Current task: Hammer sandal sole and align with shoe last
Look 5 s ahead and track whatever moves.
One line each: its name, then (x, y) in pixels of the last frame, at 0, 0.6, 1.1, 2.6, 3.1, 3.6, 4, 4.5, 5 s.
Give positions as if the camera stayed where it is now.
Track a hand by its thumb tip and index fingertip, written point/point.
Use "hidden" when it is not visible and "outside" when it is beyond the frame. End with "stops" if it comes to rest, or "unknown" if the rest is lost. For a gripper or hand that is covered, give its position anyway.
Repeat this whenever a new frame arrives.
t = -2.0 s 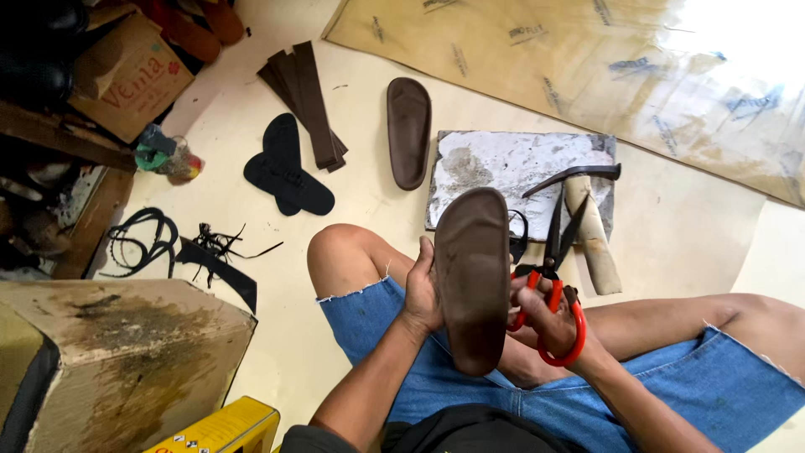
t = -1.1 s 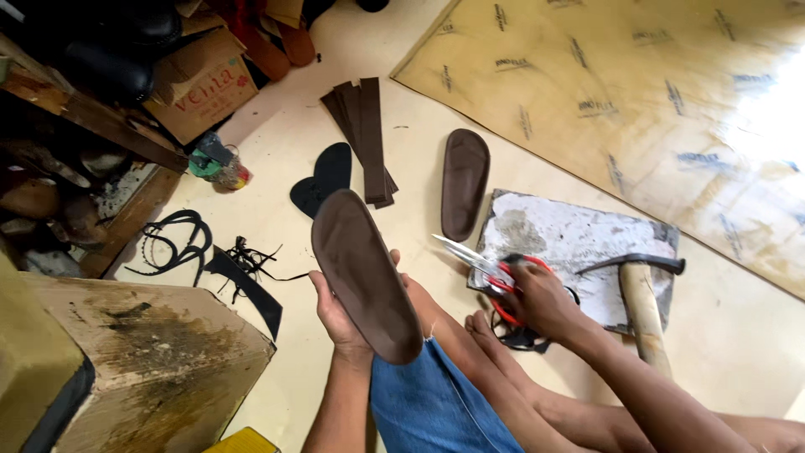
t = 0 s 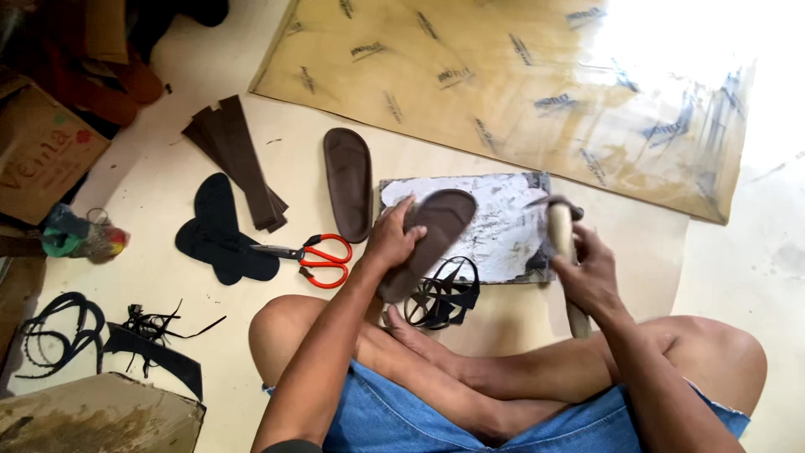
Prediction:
brown sandal sole: (428, 239) (437, 220) (441, 217) (437, 221) (435, 224) (478, 231) (472, 230) stops
wooden-handled hammer: (563, 245) (487, 181) (497, 171) (467, 171) (448, 197) (566, 216) (526, 203) (467, 187) (424, 200)
left hand: (426, 229)/(416, 196) (459, 233)/(441, 209) (461, 237)/(443, 210) (458, 241)/(441, 210) (461, 248)/(444, 211) (483, 261)/(479, 232) (486, 286)/(481, 234) (498, 302)/(483, 233) (487, 304)/(479, 242)
right hand: (559, 259)/(569, 221) (474, 206)/(487, 190) (501, 200)/(513, 193) (477, 195)/(487, 186) (456, 224)/(466, 211) (566, 243)/(574, 239) (515, 234)/(528, 226) (474, 217)/(491, 209) (447, 227)/(455, 215)

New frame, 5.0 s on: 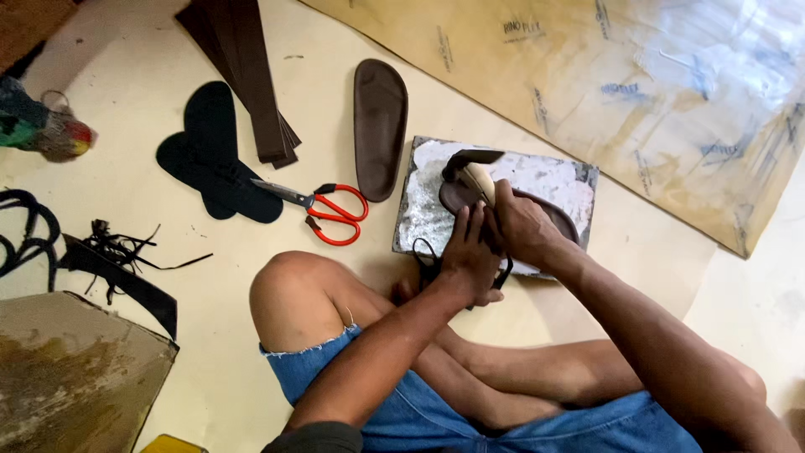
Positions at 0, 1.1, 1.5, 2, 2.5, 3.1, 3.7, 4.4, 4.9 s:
brown sandal sole: (506, 216) (511, 228) (506, 238) (487, 213) (499, 222) (496, 217) (495, 231) (497, 239) (499, 238)
wooden-handled hammer: (479, 184) (545, 226) (662, 275) (638, 279) (627, 313) (567, 227) (563, 164) (508, 173) (518, 156)
left hand: (501, 300)/(507, 235) (509, 225)/(514, 188) (495, 225)/(485, 194) (480, 223)/(460, 221) (517, 254)/(482, 206) (521, 248)/(483, 198) (518, 277)/(484, 214) stops
right hand: (488, 216)/(499, 205) (535, 241)/(547, 238) (626, 275)/(627, 280) (603, 279)/(606, 285) (597, 303)/(609, 301) (553, 254)/(567, 248) (542, 185)/(554, 192) (506, 197)/(517, 192) (506, 188)/(518, 179)

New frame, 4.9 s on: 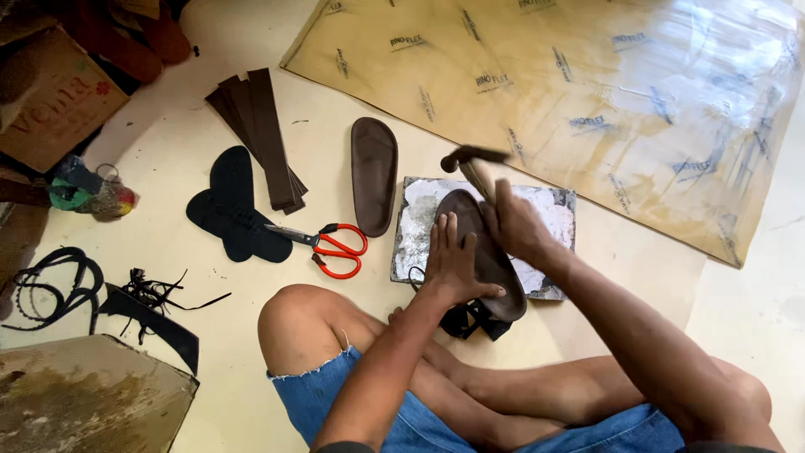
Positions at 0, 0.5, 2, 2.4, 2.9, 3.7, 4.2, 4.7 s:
brown sandal sole: (482, 254) (480, 247) (356, 189) (315, 146) (318, 155) stops
brown sandal sole: (374, 175) (374, 175) (374, 175) (374, 175) (374, 175) (374, 175) (370, 158) (468, 198)
wooden-handled hammer: (481, 177) (572, 257) (565, 289) (565, 289) (565, 289) (569, 277) (566, 276) (575, 271)
bunch of dark leather trimmings: (468, 320) (468, 320) (430, 316) (444, 307) (453, 324) (288, 327) (195, 329) (195, 329)
left hand: (505, 290)/(471, 235) (528, 281)/(470, 239) (323, 219)/(362, 193) (330, 159)/(314, 151) (452, 340)/(458, 251) (189, 338)/(117, 327) (392, 201)/(364, 176) (458, 246)/(451, 191)
right hand: (481, 208)/(492, 200) (556, 259)/(562, 260) (424, 296)/(413, 293) (449, 335)/(459, 296) (462, 326)/(448, 319) (551, 302)/(568, 271) (543, 291)/(553, 284) (555, 281)/(572, 279)

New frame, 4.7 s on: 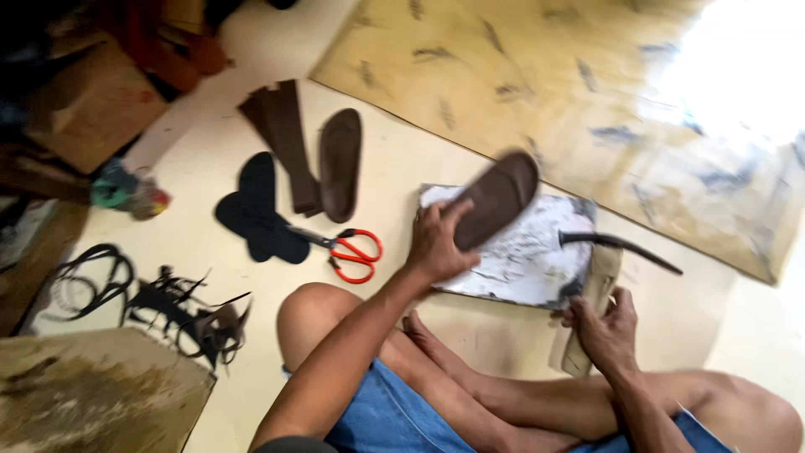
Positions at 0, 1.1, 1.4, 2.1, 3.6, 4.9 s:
brown sandal sole: (488, 209) (489, 254) (490, 252) (493, 248) (501, 257) (499, 260)
wooden-handled hammer: (599, 287) (568, 210) (587, 217) (582, 301) (572, 242) (536, 241)
left hand: (476, 257)/(470, 201) (514, 277)/(515, 243) (519, 281)/(514, 243) (510, 279)/(500, 237) (488, 281)/(509, 254) (503, 258)/(486, 228)
right hand: (577, 297)/(595, 295) (564, 240)/(578, 235) (586, 246)/(599, 244) (577, 313)/(581, 309) (570, 271)/(585, 267) (530, 255)/(548, 252)

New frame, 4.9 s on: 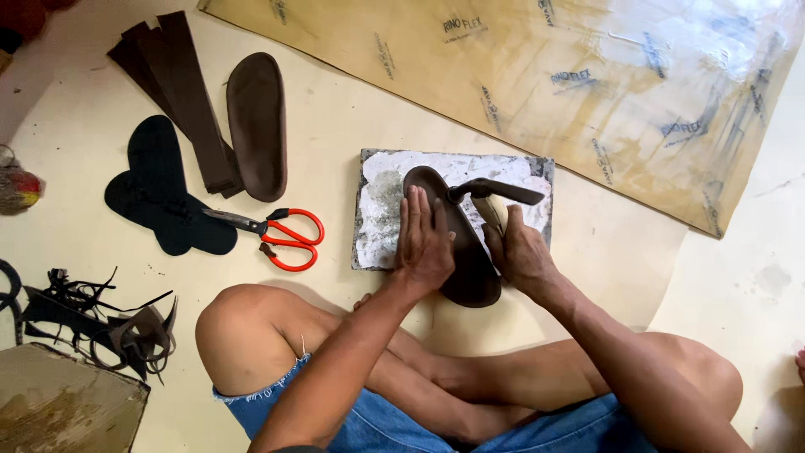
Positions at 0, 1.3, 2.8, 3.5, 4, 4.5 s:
brown sandal sole: (453, 237) (441, 261) (434, 232) (433, 236) (434, 255) (435, 255)
wooden-handled hammer: (492, 213) (438, 188) (562, 255) (477, 193) (481, 194) (428, 173)
left hand: (458, 232)/(438, 200) (474, 264)/(440, 222) (470, 274)/(447, 228) (471, 278)/(437, 219) (466, 306)/(444, 236) (465, 304)/(446, 238)
right hand: (485, 228)/(504, 222) (451, 214)/(462, 197) (562, 276)/(577, 265) (473, 219)/(490, 209) (471, 214)/(485, 208) (430, 191)/(452, 180)

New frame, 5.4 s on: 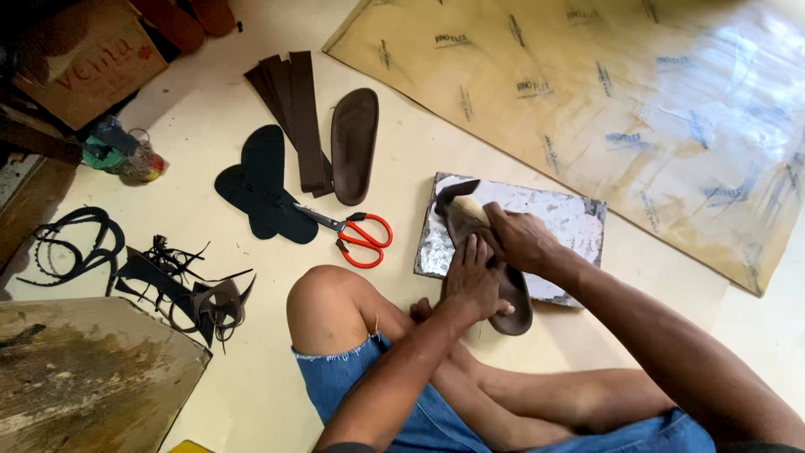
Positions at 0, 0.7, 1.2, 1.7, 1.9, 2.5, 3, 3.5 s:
brown sandal sole: (491, 267) (486, 278) (289, 275) (263, 309) (251, 314) (495, 246) (507, 253) (529, 248)
wooden-handled hammer: (470, 210) (591, 281) (557, 264) (360, 245) (345, 249) (362, 260) stops
left hand: (517, 311)/(503, 254) (536, 314)/(491, 264) (276, 308)/(281, 255) (255, 330)/(245, 296) (234, 331)/(220, 295) (338, 315)/(340, 277) (315, 336)/(312, 310) (301, 381)/(295, 352)
right hand: (483, 234)/(490, 222) (580, 325)/(598, 279) (545, 308)/(551, 267) (391, 275)/(377, 264) (373, 273)/(365, 266) (484, 296)/(514, 267) (523, 280)/(538, 258) (511, 299)/(535, 258)

